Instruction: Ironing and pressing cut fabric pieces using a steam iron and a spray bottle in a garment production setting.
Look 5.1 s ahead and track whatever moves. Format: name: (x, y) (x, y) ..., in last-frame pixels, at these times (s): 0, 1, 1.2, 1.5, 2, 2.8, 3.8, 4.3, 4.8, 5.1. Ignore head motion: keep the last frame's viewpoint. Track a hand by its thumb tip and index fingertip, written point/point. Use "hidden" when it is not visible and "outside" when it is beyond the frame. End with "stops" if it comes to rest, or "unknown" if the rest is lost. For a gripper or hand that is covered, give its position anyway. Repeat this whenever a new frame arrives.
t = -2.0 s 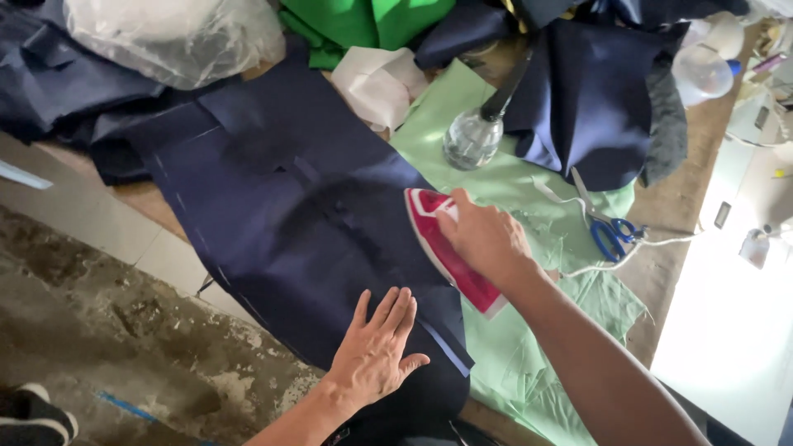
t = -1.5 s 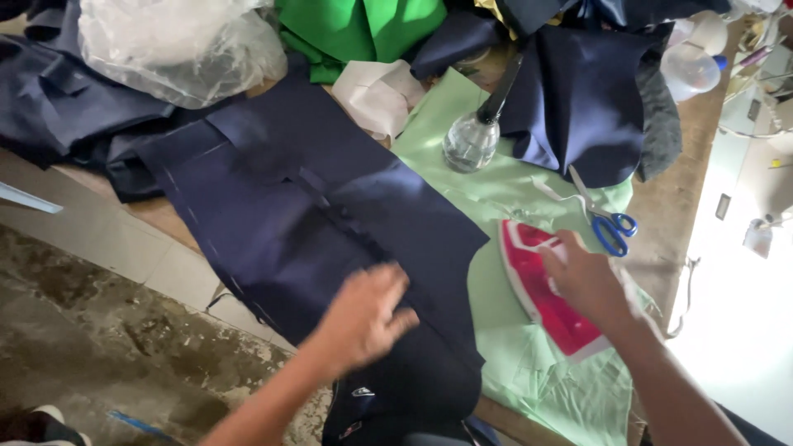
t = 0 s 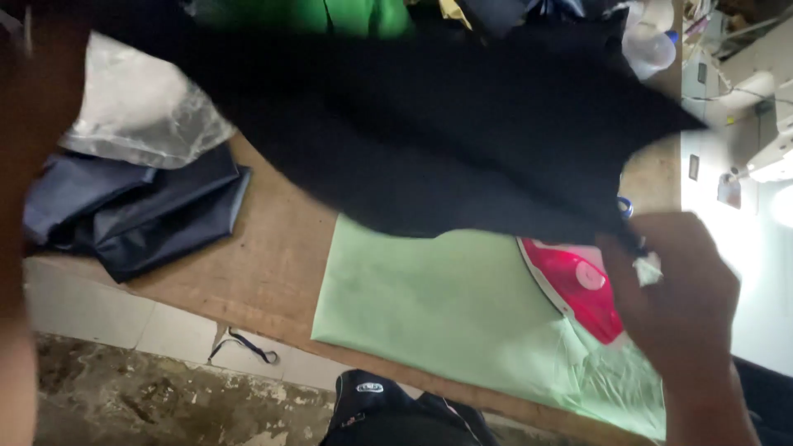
pink and white steam iron: (582, 285) (582, 285) (582, 285) (582, 285) (582, 285) (582, 285) (582, 285) (582, 285) (582, 285) (603, 292)
navy fabric panel with seam: (421, 130) (358, 244) (347, 245) (351, 238) (333, 244) (351, 256) stops
clear spray bottle with black trigger: (470, 140) (470, 140) (470, 140) (470, 140) (470, 140) (525, 168) (490, 395) outside (510, 292) (487, 135)
right hand: (602, 238)/(607, 245) (450, 388)/(467, 326) (453, 392)/(471, 330) (453, 390)/(472, 331) (495, 280)/(502, 240) (524, 158)/(526, 146) (454, 369)/(449, 359) (519, 414)/(518, 419) (583, 297)/(614, 252) (593, 274)/(592, 256)

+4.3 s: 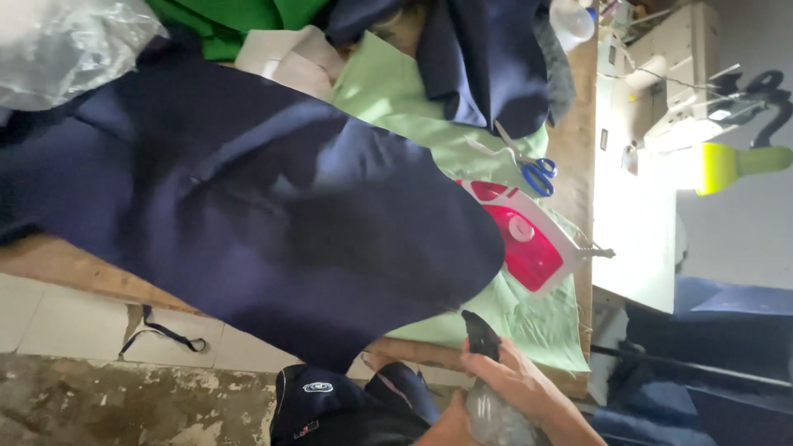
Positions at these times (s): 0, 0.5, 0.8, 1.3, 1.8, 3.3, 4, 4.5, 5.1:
pink and white steam iron: (524, 238) (524, 238) (534, 235) (542, 282) (471, 296) (466, 306) (443, 294) (440, 293) (427, 288)
navy fabric panel with seam: (260, 204) (260, 204) (260, 204) (260, 204) (281, 206) (290, 201) (291, 205) (311, 218) (308, 222)
clear spray bottle with black trigger: (493, 390) (452, 236) (427, 82) (435, 87) stops
left hand: (507, 437)/(488, 385) (482, 272)/(443, 228) (458, 114)/(410, 86) (426, 166)/(417, 160) (381, 279)/(385, 234) (379, 247)/(380, 211) (329, 216)/(291, 192) (326, 213)/(313, 218) (315, 216)/(303, 215)
right hand: (461, 351)/(460, 357) (517, 237)/(544, 196) (526, 217)/(525, 203) (544, 269)/(532, 254) (468, 298)/(455, 268) (470, 316)/(461, 278) (435, 287)/(438, 257) (432, 284)/(435, 260) (421, 276)/(421, 251)

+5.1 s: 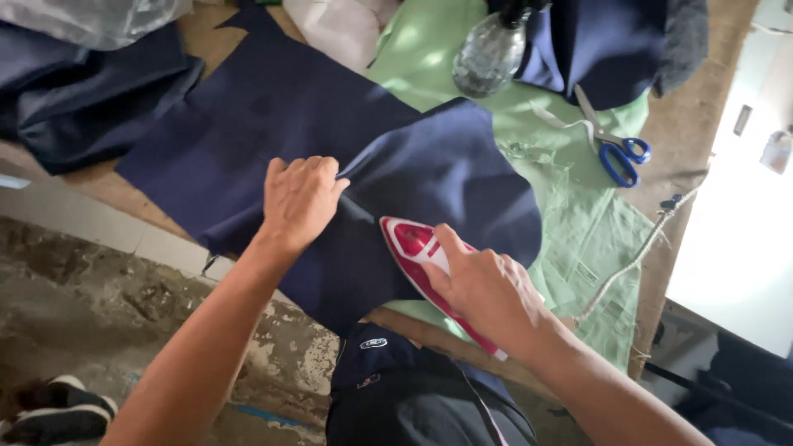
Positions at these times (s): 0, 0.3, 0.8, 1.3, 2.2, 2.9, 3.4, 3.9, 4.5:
pink and white steam iron: (441, 280) (473, 302) (466, 289) (511, 324) (520, 239) (592, 331) (495, 304) (440, 270) (423, 260)
navy fabric panel with seam: (341, 186) (340, 185) (342, 183) (343, 181) (331, 175) (379, 218) (383, 223) (381, 211) (374, 199)
left hand: (343, 181)/(331, 179) (340, 182)/(329, 182) (424, 276)/(411, 217) (420, 300)/(416, 237) (417, 278)/(403, 232) (498, 344)/(490, 307) (326, 193)/(309, 178) (323, 186)/(305, 191) (290, 167)/(276, 165)
right hand: (432, 267)/(442, 239) (464, 291)/(471, 261) (453, 278)/(462, 249) (504, 321)/(514, 285) (507, 200)/(524, 190) (605, 309)/(589, 286) (486, 301)/(492, 263) (425, 260)/(438, 240) (407, 249)/(415, 222)

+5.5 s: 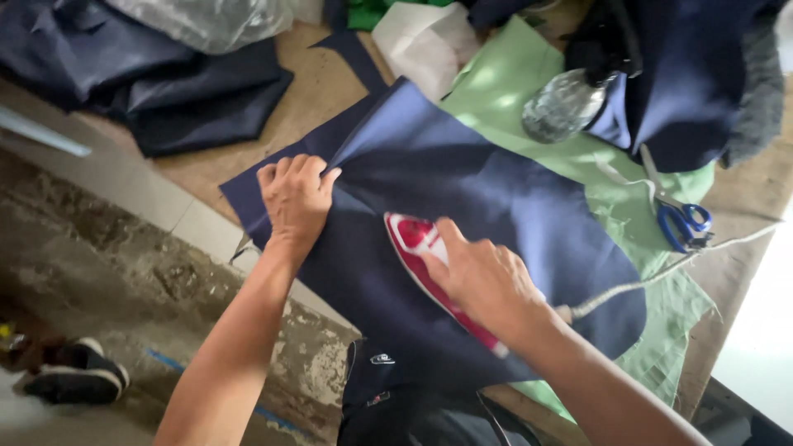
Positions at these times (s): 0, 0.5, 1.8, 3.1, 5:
pink and white steam iron: (444, 275) (478, 297) (555, 299) (526, 222) (580, 345)
navy fabric panel with seam: (434, 211) (433, 226) (412, 249) (407, 254) (502, 287)
left hand: (339, 171)/(321, 174) (336, 172)/(321, 174) (491, 343)/(482, 275) (357, 296)/(338, 256) (428, 232)/(407, 236)
right hand: (429, 256)/(445, 241) (468, 287)/(481, 263) (552, 266)/(555, 250) (515, 189)/(527, 177) (590, 338)/(583, 298)

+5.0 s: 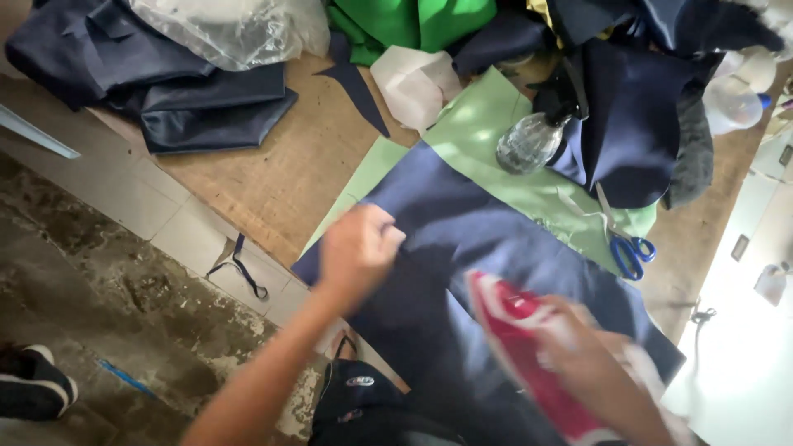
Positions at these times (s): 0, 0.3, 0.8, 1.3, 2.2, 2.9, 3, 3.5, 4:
pink and white steam iron: (539, 351) (515, 350) (442, 292) (418, 252) (497, 292) (626, 338) (631, 339) (595, 339) (576, 281)
navy fabric panel with seam: (471, 291) (468, 283) (474, 285) (472, 285) (463, 302) (313, 130) (404, 65) (341, 238) (337, 243)
left hand: (407, 242)/(388, 243) (373, 215)/(352, 218) (357, 213)/(343, 216) (352, 209)/(348, 214) (355, 211)/(348, 215) (338, 11)/(350, 10) (457, 203)/(469, 195) (459, 357)/(451, 325) (447, 328)/(445, 277)
right hand: (547, 343)/(543, 308) (507, 332)/(512, 310) (431, 273)/(441, 254) (402, 225)/(419, 216) (491, 253)/(504, 249) (652, 302)/(636, 300) (664, 302)/(647, 302) (603, 299)/(595, 290) (527, 286)/(553, 249)

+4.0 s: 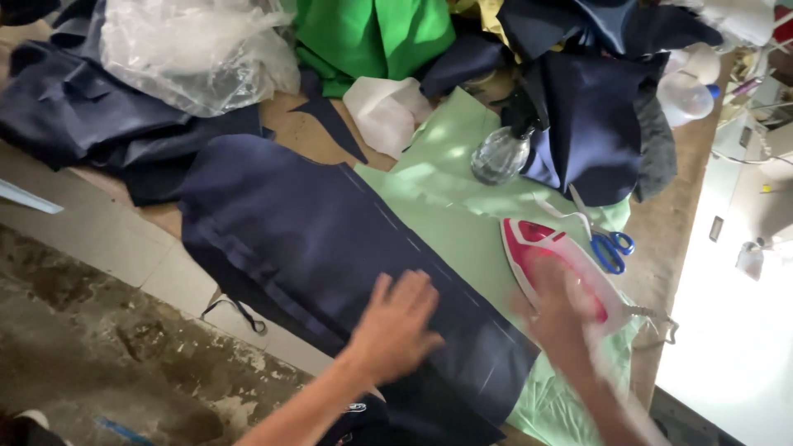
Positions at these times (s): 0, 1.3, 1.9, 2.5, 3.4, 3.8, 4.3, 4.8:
pink and white steam iron: (561, 275) (561, 275) (561, 275) (561, 275) (520, 342) (485, 306) (433, 268) (459, 281)
clear spray bottle with black trigger: (507, 147) (419, 317) (485, 408) outside (474, 158) stops
left hand: (440, 339)/(434, 290) (431, 366)/(418, 319) (477, 416)/(475, 418) outside/(492, 397) (420, 175)/(407, 144) (347, 220)/(319, 184) (345, 223)/(312, 189) (344, 223)/(313, 190)
right hand: (512, 290)/(532, 252) (386, 274)/(387, 276) (448, 350)/(448, 351) (534, 414)/(547, 370) (514, 333)/(516, 307) (475, 297)/(482, 273) (419, 250)/(425, 234) (446, 261)/(451, 247)

